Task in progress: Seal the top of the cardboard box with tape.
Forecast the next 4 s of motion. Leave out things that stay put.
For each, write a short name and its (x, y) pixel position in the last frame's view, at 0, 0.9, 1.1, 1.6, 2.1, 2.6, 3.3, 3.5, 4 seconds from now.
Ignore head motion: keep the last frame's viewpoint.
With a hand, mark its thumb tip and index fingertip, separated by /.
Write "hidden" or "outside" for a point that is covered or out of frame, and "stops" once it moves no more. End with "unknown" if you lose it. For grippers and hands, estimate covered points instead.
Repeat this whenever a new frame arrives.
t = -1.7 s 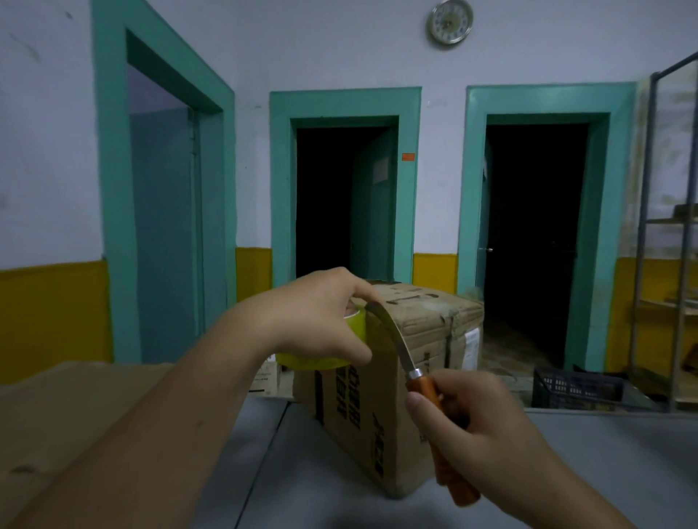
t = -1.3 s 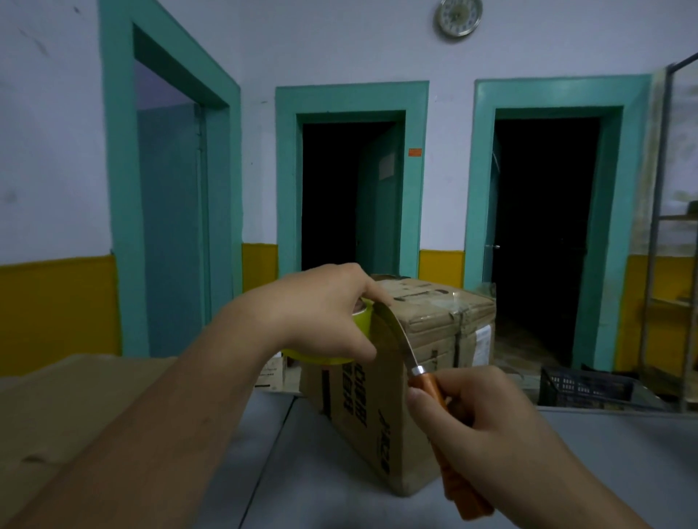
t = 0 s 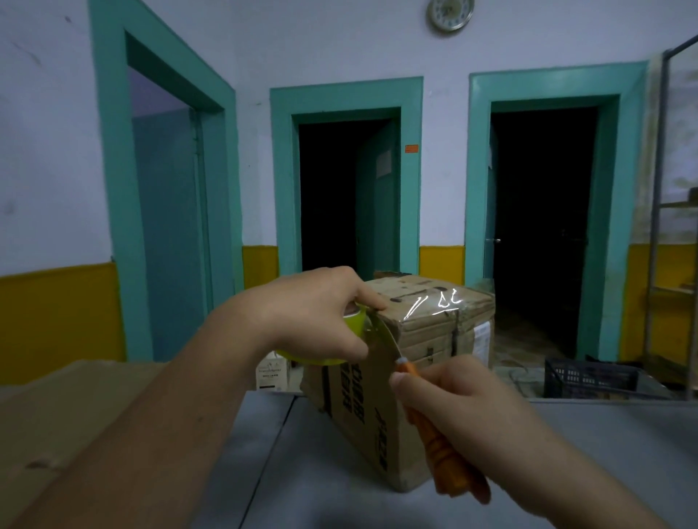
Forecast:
cardboard box with black print: (401, 371) (401, 371) (401, 371) (401, 371) (407, 377) (403, 393) (439, 387) (443, 384) (437, 390)
yellow tape roll: (325, 345) (316, 348) (314, 346) (309, 345) (315, 341) (292, 459) stops
curved knife with orange handle: (417, 398) (403, 393) (414, 443) outside outside stops
left hand: (366, 351)/(399, 305) (361, 357)/(397, 306) (364, 359)/(401, 303) (363, 355)/(402, 298) (362, 351)/(401, 298) (345, 480)/(349, 361) (417, 328)/(399, 293) (398, 320)/(391, 296) (361, 295)/(369, 301)
right hand: (384, 375)/(404, 426) (375, 376)/(395, 425) (377, 408)/(402, 448) (381, 500)/(405, 475) (381, 334)/(401, 291) (377, 338)/(398, 295) (503, 286)/(523, 262) (497, 311)/(498, 281) (507, 295)/(481, 293)

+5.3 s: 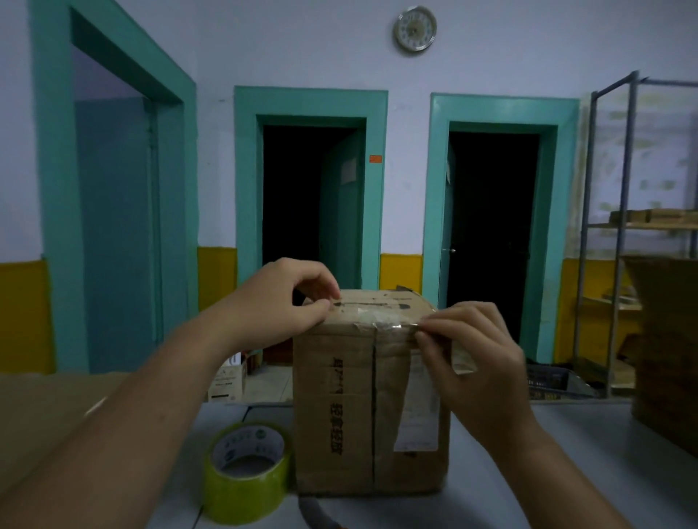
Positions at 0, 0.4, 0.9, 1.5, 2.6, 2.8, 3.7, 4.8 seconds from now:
left hand: (330, 302)/(344, 299) (388, 330)/(404, 307) (365, 314)/(364, 298) (302, 317)/(309, 310) (298, 300)/(307, 295) (311, 298)/(310, 297) (300, 294)/(294, 292) (341, 330)/(351, 304)
right hand: (425, 335)/(424, 323) (425, 333)/(424, 315) (434, 325)/(431, 313) (439, 331)/(439, 319) (444, 321)/(448, 301) (453, 316)/(447, 317) (456, 321)/(435, 313) (435, 329)/(420, 316)

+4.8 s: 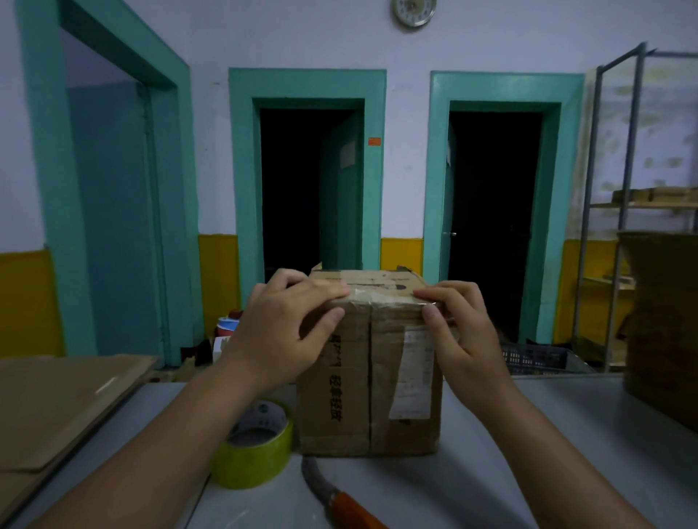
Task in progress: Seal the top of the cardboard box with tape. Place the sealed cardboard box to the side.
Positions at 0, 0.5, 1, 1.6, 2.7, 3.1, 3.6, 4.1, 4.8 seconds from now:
cardboard box with black print: (370, 365) (369, 366) (368, 367) (384, 266) outside outside stops
plain cardboard box with barcode sticker: (60, 409) (60, 409) (60, 409) (60, 409) (60, 409) (60, 409) (60, 409) (67, 423) (67, 424)
left hand: (337, 307)/(347, 283) (339, 309)/(353, 282) (343, 301)/(354, 278) (330, 316)/(320, 265) outside/(636, 377) (681, 477)/(615, 377) (111, 470)/(105, 408) outside outside
right hand: (429, 305)/(414, 294) (431, 306)/(419, 287) (425, 308)/(412, 285) (447, 306)/(443, 273) outside outside (149, 447)/(197, 396) outside/(25, 433) outside/(23, 418)

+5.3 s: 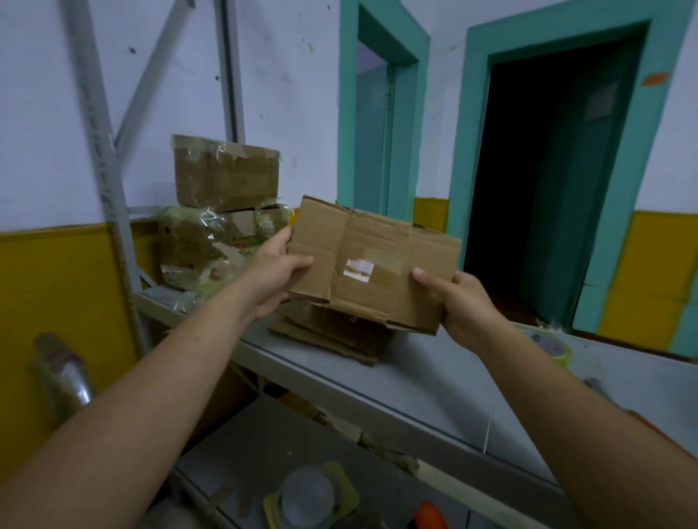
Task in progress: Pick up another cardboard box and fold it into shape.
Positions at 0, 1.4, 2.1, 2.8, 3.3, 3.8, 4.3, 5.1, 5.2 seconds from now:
plain cardboard box with barcode sticker: (373, 265) (664, 161) outside outside outside outside outside outside outside
left hand: (313, 261)/(317, 229) (569, 212)/(554, 174) (642, 291)/(619, 239) (696, 289)/(660, 225) (637, 253)/(645, 249) (627, 277)/(638, 252) (664, 291)/(629, 210) outside outside/(684, 225)
right hand: (414, 266)/(424, 264) outside outside outside outside outside outside outside outside

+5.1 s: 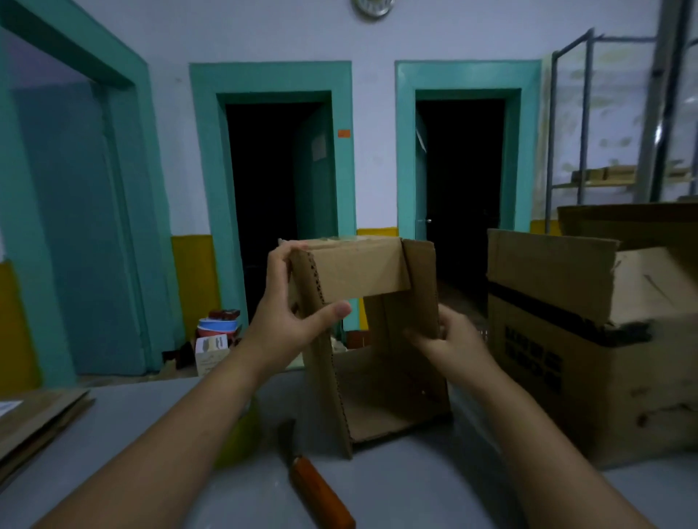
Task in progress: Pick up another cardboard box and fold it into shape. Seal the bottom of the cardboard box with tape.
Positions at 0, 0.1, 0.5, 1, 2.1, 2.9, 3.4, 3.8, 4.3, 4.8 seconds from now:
yellow tape roll: (240, 434) (240, 434) (240, 434) (240, 434) (240, 434) (240, 434) (240, 434) (240, 434) (240, 434) (170, 455)
plain cardboard box with barcode sticker: (369, 338) (369, 340) (361, 343) (370, 336) (353, 336) (343, 337) (345, 338) (340, 343) (323, 357) (323, 357)
left hand: (346, 308)/(309, 247) (336, 331)/(298, 253) (320, 343)/(305, 288) (333, 379)/(310, 302) (334, 368)/(311, 318) (335, 345)/(299, 292) (334, 355)/(304, 289) (342, 350)/(288, 274) (302, 316)/(273, 255) (203, 471)/(191, 455)
right hand: (405, 333)/(408, 309) (416, 330)/(407, 320) (384, 328)/(404, 328) (366, 382)/(347, 370) (402, 313)/(415, 285) (371, 334)/(387, 304) (368, 341)/(398, 298) (374, 337)/(412, 277) (372, 321)/(389, 293) (250, 441)/(263, 389)

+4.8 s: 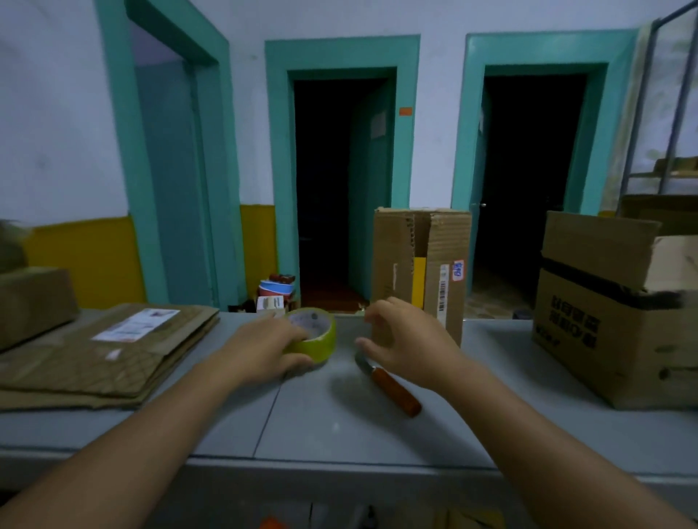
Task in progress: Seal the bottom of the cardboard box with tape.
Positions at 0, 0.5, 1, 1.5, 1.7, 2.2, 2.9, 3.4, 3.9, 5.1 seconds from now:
yellow tape roll: (309, 336) (296, 288) (338, 295) (316, 300) (299, 324) (403, 355) (453, 359) (450, 348) (447, 346) (439, 340)
plain cardboard box with barcode sticker: (421, 273) (421, 273) (421, 273) (421, 273) (421, 273) (421, 273) (422, 279) (422, 278) (422, 277) (432, 261)
left hand: (314, 360)/(304, 351) (302, 324)/(300, 308) (345, 328)/(338, 313) (336, 275)/(297, 313) (313, 282)/(277, 323) (422, 346)/(412, 344) (444, 256)/(422, 195) (437, 246)/(424, 207) (433, 243)/(429, 207) (447, 219)/(444, 192)
right hand: (354, 338)/(360, 309) (329, 309)/(329, 275) (380, 285)/(375, 283) (434, 201)/(430, 210) (448, 188)/(442, 195) (455, 138)/(454, 148) (454, 165)/(451, 165) (442, 168)/(439, 168) stops

